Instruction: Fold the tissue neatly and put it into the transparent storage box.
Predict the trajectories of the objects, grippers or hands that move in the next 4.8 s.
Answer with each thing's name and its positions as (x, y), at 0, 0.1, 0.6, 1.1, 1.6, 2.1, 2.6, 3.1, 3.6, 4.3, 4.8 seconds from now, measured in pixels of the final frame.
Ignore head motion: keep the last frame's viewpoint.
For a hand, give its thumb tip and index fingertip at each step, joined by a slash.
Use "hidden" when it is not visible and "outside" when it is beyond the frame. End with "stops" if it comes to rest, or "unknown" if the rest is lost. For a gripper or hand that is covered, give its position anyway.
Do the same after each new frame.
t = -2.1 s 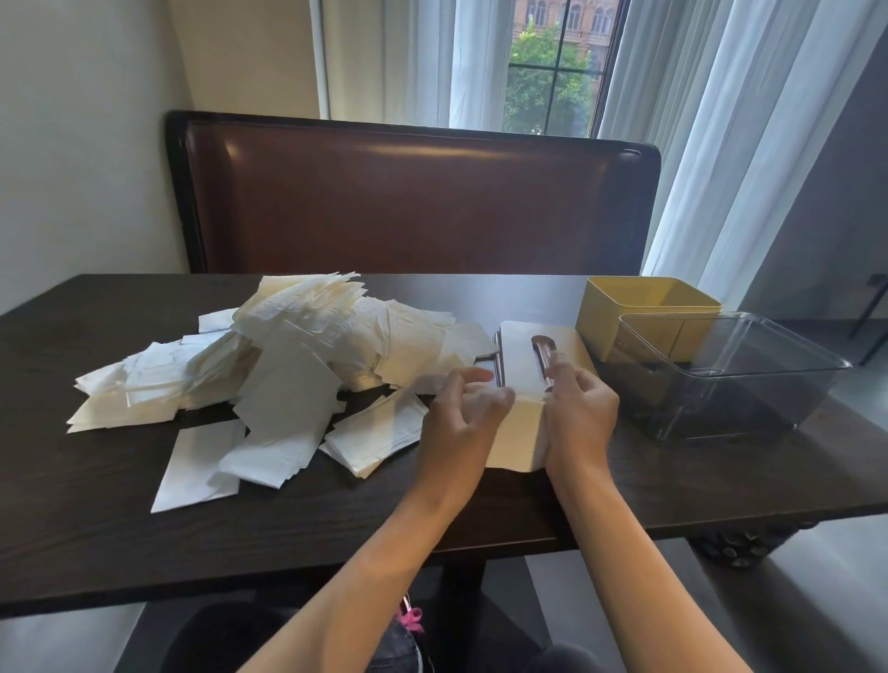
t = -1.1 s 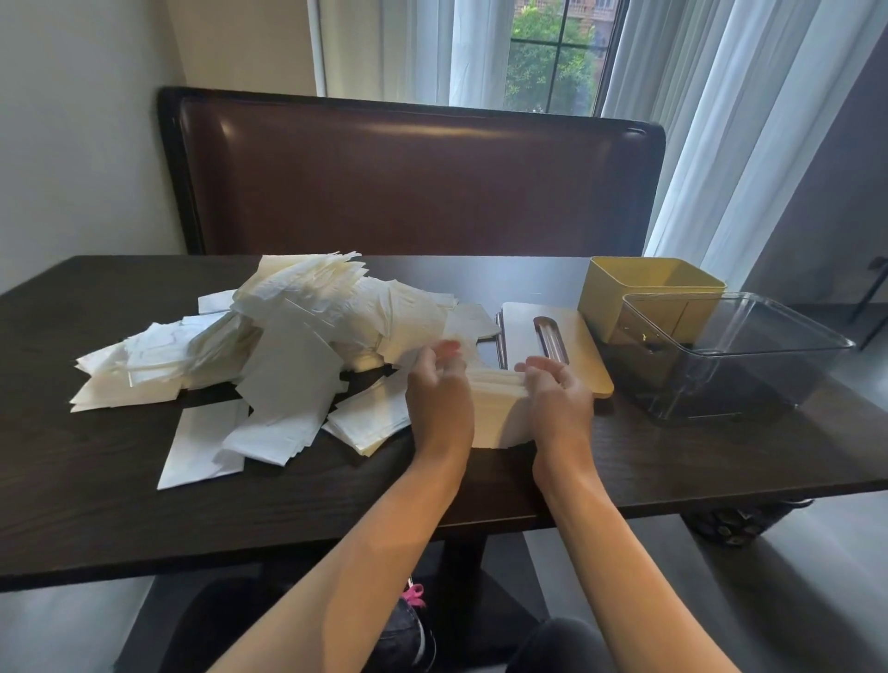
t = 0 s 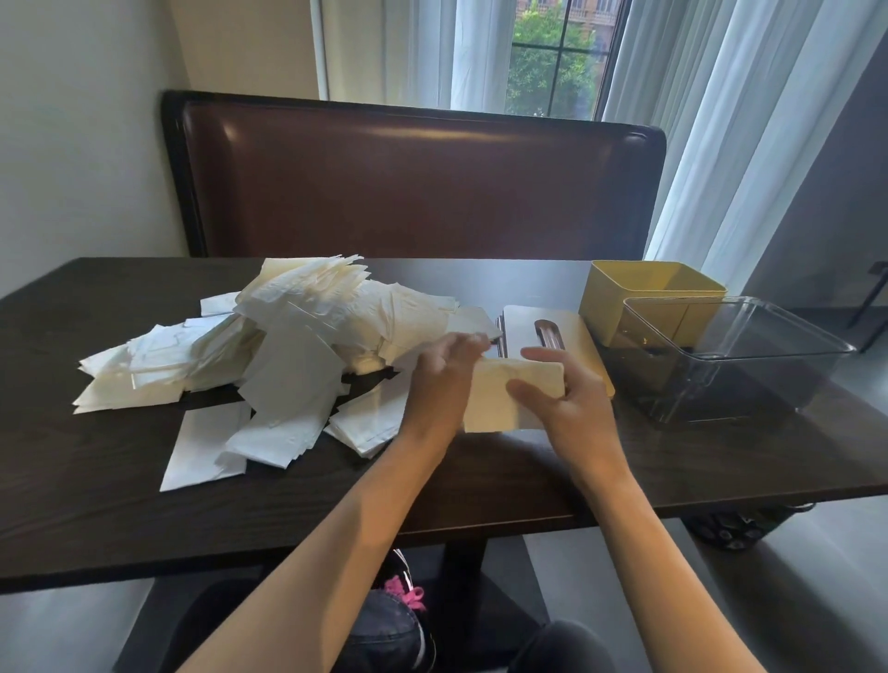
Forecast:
neat stack of white tissues: (505, 394) (512, 400) (511, 400) (512, 395) (521, 399) (574, 355) (670, 324) (824, 306) (818, 325) (797, 322) (703, 373)
transparent storage box: (728, 359) (728, 359) (728, 359) (728, 359) (728, 359) (728, 359) (728, 359) (705, 377) (705, 375) (695, 365) (604, 404)
left hand: (486, 329)/(495, 345) (512, 364)/(506, 351) (493, 398)/(496, 344) (495, 392)/(497, 343) (499, 377)/(506, 340) (564, 371)/(567, 330) (614, 300)/(621, 307) (664, 264)/(649, 289) (675, 266)/(634, 285) (681, 236)/(653, 244) (553, 284)/(566, 307)
right hand: (507, 383)/(519, 351) (512, 389)/(522, 355) (519, 415)/(538, 343) (533, 410)/(535, 355) (548, 397)/(532, 372) (596, 318)/(593, 310) (678, 295)/(662, 295) (828, 276)/(822, 283) (825, 294)/(810, 301) (827, 280)/(821, 296) (727, 318)/(722, 330)

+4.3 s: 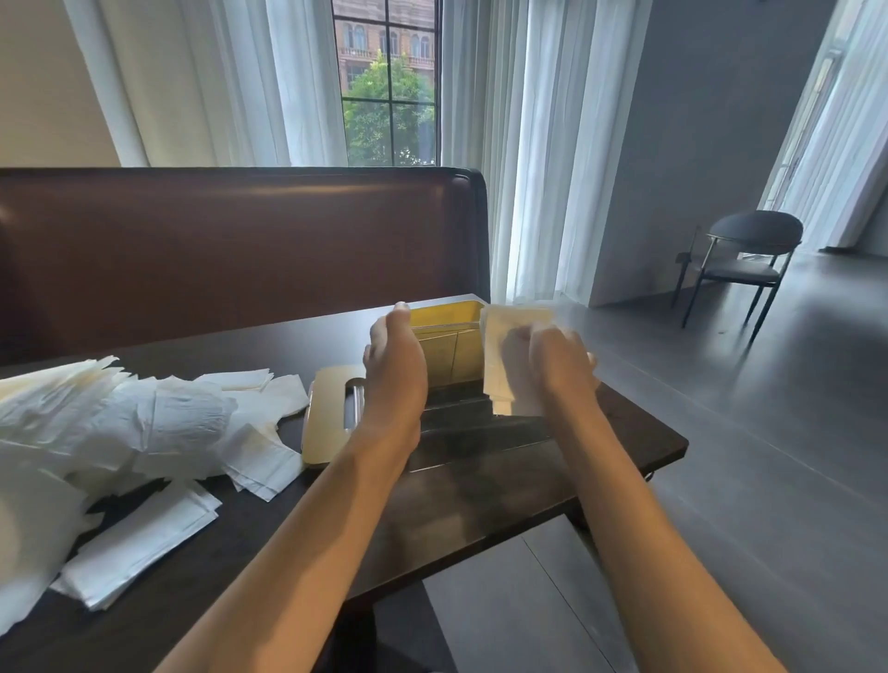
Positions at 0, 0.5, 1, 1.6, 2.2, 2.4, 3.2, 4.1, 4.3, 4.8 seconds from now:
neat stack of white tissues: (516, 359) (414, 437) (407, 457) (425, 430) (337, 431) (332, 448) (335, 500) stops
transparent storage box: (483, 398) (389, 462) (380, 479) (402, 467) (399, 458) stops
loose bundle of white tissues: (139, 544) (139, 544) (139, 544) (139, 544) (139, 544) (139, 544) (139, 544) (154, 538) (170, 530) (134, 489)
left hand: (398, 304)/(397, 307) (268, 376)/(301, 389) (245, 378)/(291, 394) (263, 383)/(291, 413) (220, 377)/(271, 386) (226, 382)/(278, 403) (213, 381)/(266, 395) outside/(96, 487) (16, 475)/(103, 496) (78, 488)/(102, 494)
right hand: (533, 319)/(533, 332) (435, 377)/(435, 387) (424, 401)/(422, 412) (438, 379)/(442, 392) (330, 408)/(328, 414) (315, 426)/(330, 426) (327, 378)/(344, 413) (154, 500)/(168, 502) (159, 516)/(179, 498) (115, 468)/(136, 421)

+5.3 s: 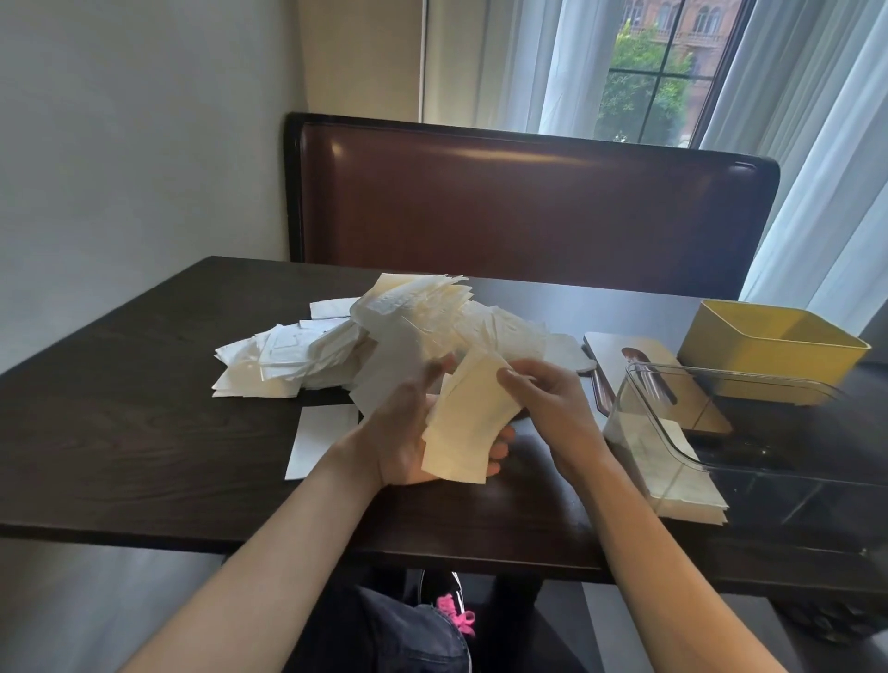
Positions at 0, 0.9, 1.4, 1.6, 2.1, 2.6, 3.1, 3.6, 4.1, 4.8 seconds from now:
loose bundle of white tissues: (469, 416) (458, 421) (350, 380) (330, 391) (429, 409) (448, 418) (429, 403) (422, 401) (441, 415) (413, 391)
white folded tissue: hidden (391, 376) (391, 376) (398, 367) (484, 407) (453, 386) hidden hidden hidden hidden
white folded tissue: hidden hidden hidden hidden hidden (492, 450) (489, 432) (495, 420) (467, 380) hidden
thin wad of white tissues: (395, 440) (395, 440) (395, 440) (395, 440) (395, 440) (395, 440) (395, 440) (395, 440) (395, 440) (494, 434)
left hand: (464, 357)/(511, 417) (460, 358)/(506, 401) (346, 341)/(391, 357) (330, 355)/(368, 368) (431, 360)/(466, 385) (427, 333)/(483, 361) (436, 371)/(463, 379) (428, 362)/(458, 370) (410, 338)/(477, 360) (389, 344)/(437, 342)
right hand: (503, 372)/(492, 371) (500, 354)/(485, 345) (411, 375)/(432, 350) (438, 372)/(438, 371) (516, 371)/(513, 367) (478, 351)/(471, 344) (490, 433)/(492, 410) (514, 387)/(516, 385) (477, 349)/(473, 338) (497, 417)/(498, 396)

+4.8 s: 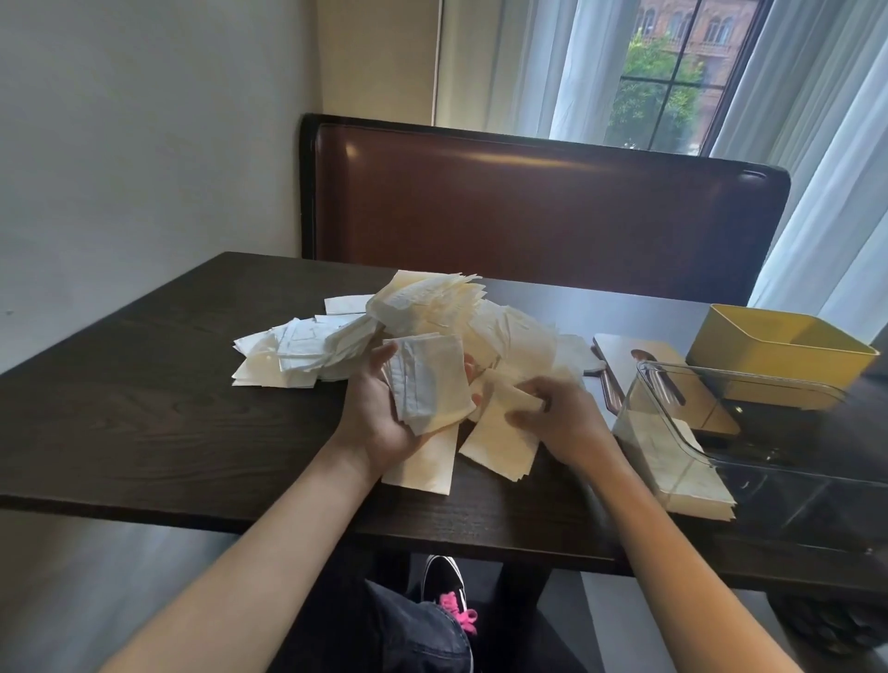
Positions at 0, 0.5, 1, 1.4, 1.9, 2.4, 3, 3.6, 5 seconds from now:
loose bundle of white tissues: (429, 383) (434, 390) (445, 406) (449, 405) (422, 386) (448, 403) (439, 387) (447, 393) (410, 372)
thin wad of white tissues: (505, 429) (516, 354) (461, 393) hidden hidden hidden hidden hidden hidden
white folded tissue: hidden hidden hidden (518, 404) (494, 395) (460, 397) hidden hidden hidden
white folded tissue: hidden (521, 425) (521, 425) (521, 425) (521, 425) (521, 425) (508, 432) (521, 391) hidden
left hand: (407, 338)/(452, 338) (417, 336)/(464, 336) (440, 337)/(495, 366) (454, 360)/(498, 372) (429, 349)/(460, 355) (431, 330)/(489, 363) (428, 357)/(459, 359) (435, 354)/(467, 356) (411, 354)/(415, 355)
right hand: (508, 412)/(510, 392) (517, 337)/(511, 306) (479, 347)/(476, 323) (490, 351)/(488, 323) (509, 373)/(503, 372) (470, 361)/(461, 355) (492, 433)/(500, 403) (503, 389)/(496, 334) (436, 422)/(447, 406)

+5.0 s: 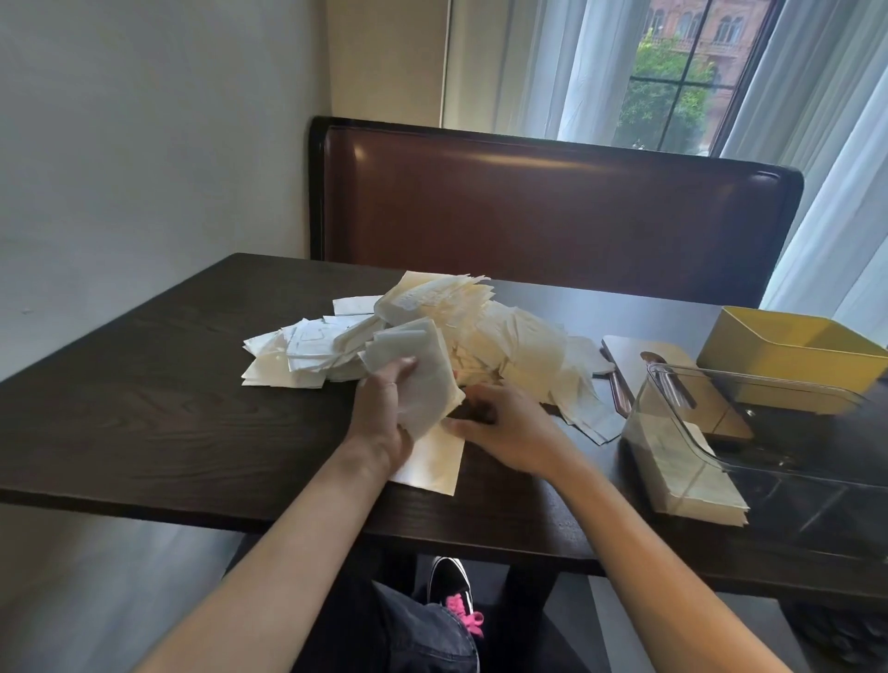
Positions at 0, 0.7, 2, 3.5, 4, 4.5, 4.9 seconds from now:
loose bundle of white tissues: (418, 373) (430, 384) (477, 352) (473, 361) (487, 366) (459, 340) (455, 339)
flat white folded tissue: (433, 459) (517, 363) hidden hidden hidden hidden hidden
left hand: (419, 355)/(423, 356) (425, 357)/(442, 357) (476, 331)/(477, 326) (469, 325)/(492, 333) (475, 320)/(507, 320) (460, 332)/(473, 324) (457, 325)/(457, 318)
right hand: (444, 423)/(454, 407) (524, 362)/(519, 335) (509, 367)/(526, 345) (533, 330)/(535, 340) (543, 327)/(536, 328) (523, 370)/(538, 347) (542, 360)/(530, 348)

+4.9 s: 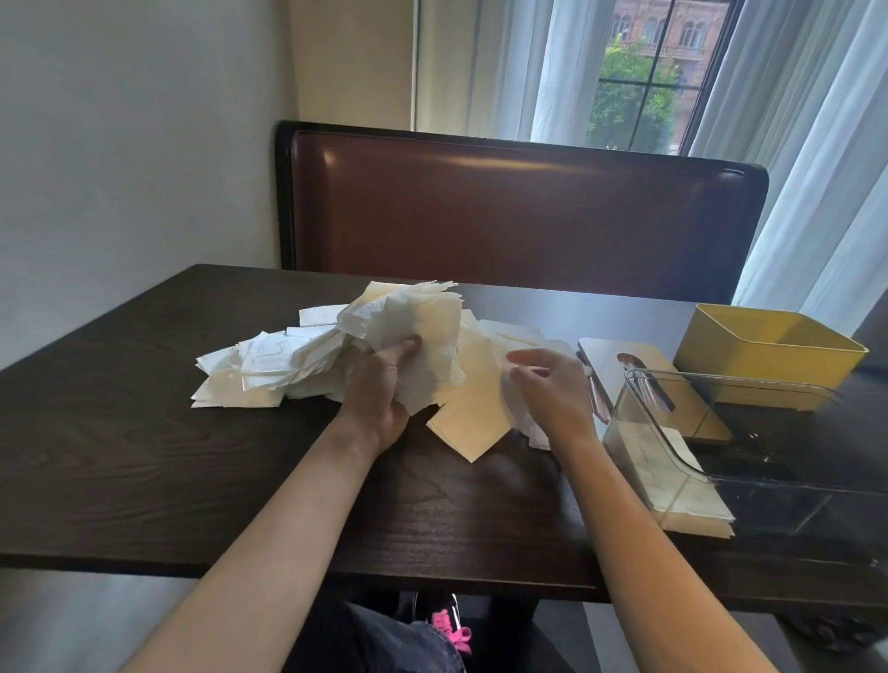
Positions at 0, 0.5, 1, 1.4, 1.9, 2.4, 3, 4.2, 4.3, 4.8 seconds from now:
loose bundle of white tissues: (423, 348) (420, 352) (440, 374) (445, 364) (472, 403) (430, 344) (428, 349) (410, 340) (414, 341) (447, 366)
white folded tissue: (511, 372) (494, 360) (495, 395) (506, 387) (484, 400) hidden hidden hidden hidden hidden
white folded tissue: hidden hidden hidden hidden hidden hidden hidden (479, 369) (480, 365) (511, 341)
left hand: (423, 334)/(425, 326) (422, 344)/(425, 330) (421, 326)/(453, 334) (442, 352)/(449, 345) (472, 351)/(500, 360) (427, 341)/(431, 323) (426, 342)/(424, 327) (420, 340)/(398, 327) (421, 341)/(400, 328) (439, 354)/(438, 347)
right hand: (515, 368)/(502, 355) (515, 336)/(518, 341) (492, 348)/(489, 350) (519, 333)/(516, 332) (506, 334)/(509, 322) (491, 361)/(504, 338) (510, 345)/(510, 345) (477, 374)/(499, 343) (482, 370)/(495, 361) (531, 328)/(539, 302)

